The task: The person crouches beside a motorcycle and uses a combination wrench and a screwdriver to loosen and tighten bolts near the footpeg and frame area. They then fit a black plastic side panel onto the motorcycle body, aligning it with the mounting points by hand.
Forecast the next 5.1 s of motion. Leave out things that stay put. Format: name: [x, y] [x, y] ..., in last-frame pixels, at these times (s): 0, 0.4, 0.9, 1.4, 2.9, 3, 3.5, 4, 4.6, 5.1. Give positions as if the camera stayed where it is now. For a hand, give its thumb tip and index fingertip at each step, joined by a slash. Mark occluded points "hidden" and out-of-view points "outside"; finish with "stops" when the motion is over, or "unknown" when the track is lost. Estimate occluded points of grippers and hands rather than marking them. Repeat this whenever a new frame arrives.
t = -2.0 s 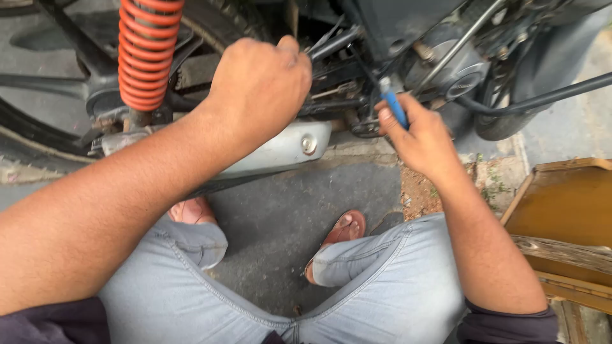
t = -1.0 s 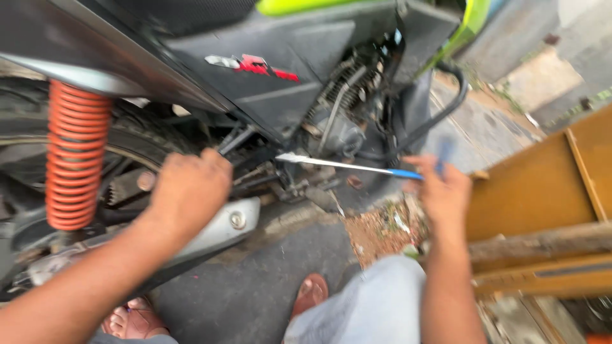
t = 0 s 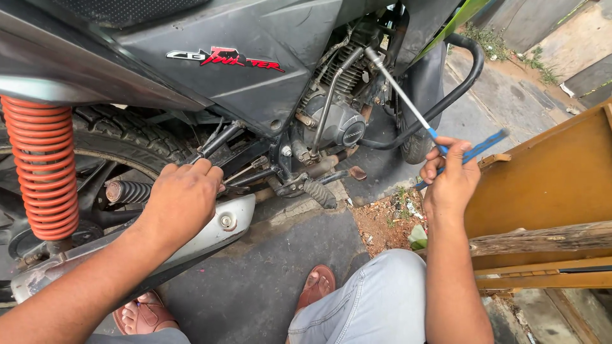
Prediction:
blue T-handle socket wrench: [415, 111] [413, 115] [416, 111] [422, 118] [285, 174] [277, 188] [271, 194] [274, 178] [267, 182] [257, 181]
left hand: [220, 189]/[214, 186] [218, 189]/[214, 186] [219, 188]/[214, 187] [219, 187]/[210, 182] [171, 142]/[172, 155] stops
right hand: [465, 141]/[439, 143] [471, 142]/[443, 149] [470, 143]/[440, 147] [470, 144]/[441, 148] [313, 191]/[308, 186] [301, 205]/[297, 194] [284, 199]/[263, 182] [281, 186]/[271, 168] [273, 189]/[263, 170] [267, 192]/[248, 172]

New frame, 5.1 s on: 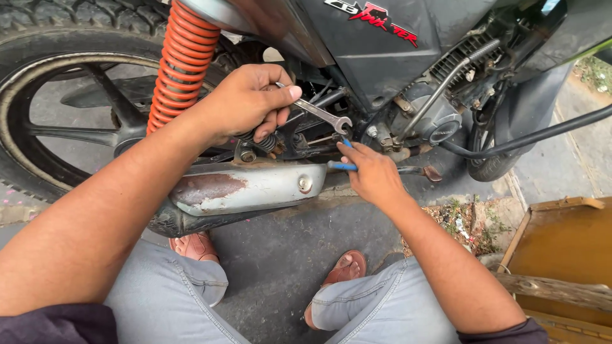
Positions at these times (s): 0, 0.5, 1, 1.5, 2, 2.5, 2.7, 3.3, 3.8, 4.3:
blue T-handle socket wrench: [344, 153] [346, 154] [358, 159] [397, 153] [405, 166] [402, 166] [414, 151] [415, 162] [468, 160] [446, 159]
silver combination wrench: [314, 110] [304, 103] [304, 100] [314, 108] stops
left hand: [298, 91]/[290, 103] [293, 105]/[291, 116] [302, 88]/[290, 101] [300, 89]/[291, 100] [301, 88]/[290, 103] [302, 87]/[291, 102] [301, 88]/[291, 103] [300, 87]/[290, 101] [301, 87]/[291, 99] [301, 85]/[294, 95]
right hand: [350, 166]/[338, 142] [353, 171]/[343, 143] [369, 178]/[354, 146] [408, 173]/[404, 157] [427, 184]/[424, 167] [414, 178]/[411, 164] [436, 169]/[433, 152] [445, 177]/[443, 161] [500, 180]/[499, 168] [470, 184]/[469, 169]

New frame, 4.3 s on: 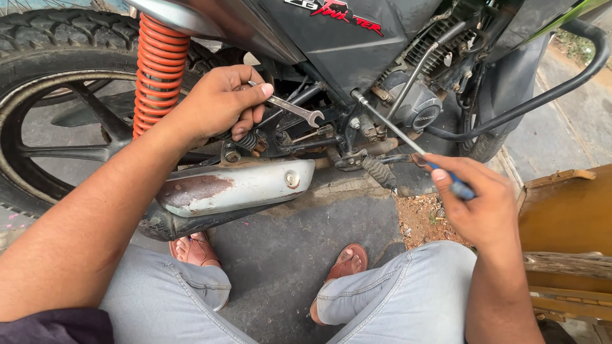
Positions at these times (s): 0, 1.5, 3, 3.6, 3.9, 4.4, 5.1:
blue T-handle socket wrench: [413, 145] [367, 170] [338, 166] [334, 143] [337, 155] [357, 168] [436, 144]
right hand: [437, 167]/[436, 152] [380, 206]/[367, 187] [361, 195]/[348, 168] [332, 148]/[327, 126] [348, 163]/[335, 135] [367, 183]/[353, 154] [473, 124]/[468, 129]

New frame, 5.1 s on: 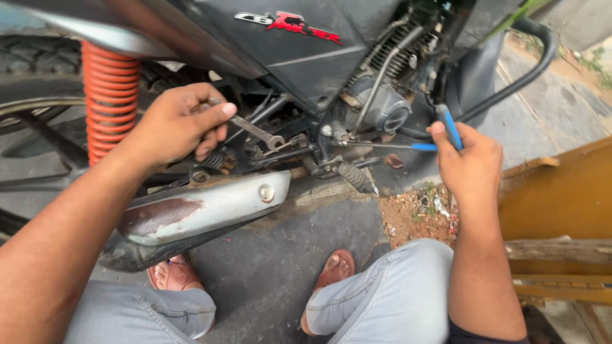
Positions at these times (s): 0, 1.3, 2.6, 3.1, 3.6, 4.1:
blue T-handle socket wrench: [405, 146] [359, 168] [336, 202] [341, 149] [331, 156] [429, 164]
right hand: [438, 124]/[434, 129] [361, 176]/[364, 164] [352, 215]/[334, 201] [333, 158]/[337, 172] [329, 166]/[335, 173] [462, 141]/[449, 146]

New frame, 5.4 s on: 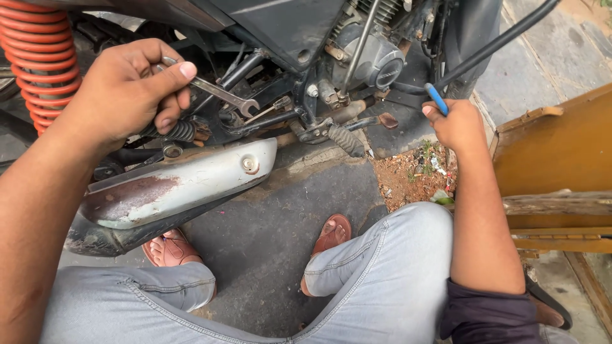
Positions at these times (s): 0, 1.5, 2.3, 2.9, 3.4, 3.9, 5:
blue T-handle socket wrench: [433, 99] [424, 114] [419, 112] [419, 113] [422, 112] [393, 140] [393, 155]
right hand: [425, 110]/[431, 110] [439, 108]/[437, 111] [436, 108]/[432, 107] [435, 111]/[431, 111] [438, 114]/[435, 113] [402, 160]/[403, 150] [397, 178]/[400, 168]

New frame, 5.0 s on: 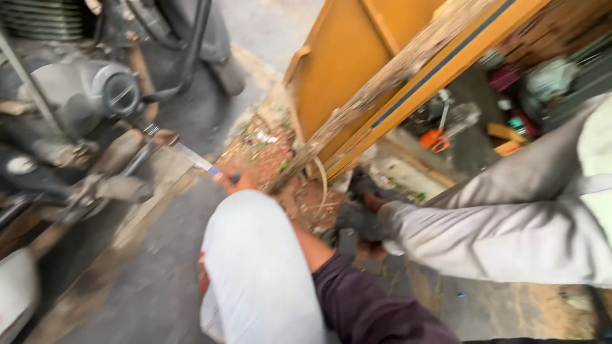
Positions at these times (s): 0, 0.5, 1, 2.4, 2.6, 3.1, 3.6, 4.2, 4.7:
blue T-handle socket wrench: [196, 160] [196, 160] [205, 149] [203, 154] [204, 150] [198, 150] [197, 150] [219, 170] [201, 150]
right hand: [215, 177]/[212, 166] [218, 178]/[215, 170] [229, 167]/[225, 162] [228, 168]/[223, 159] [225, 163]/[221, 155] [221, 162]/[216, 154] [216, 162]/[212, 155] [229, 159]/[226, 152] [222, 162]/[219, 154]

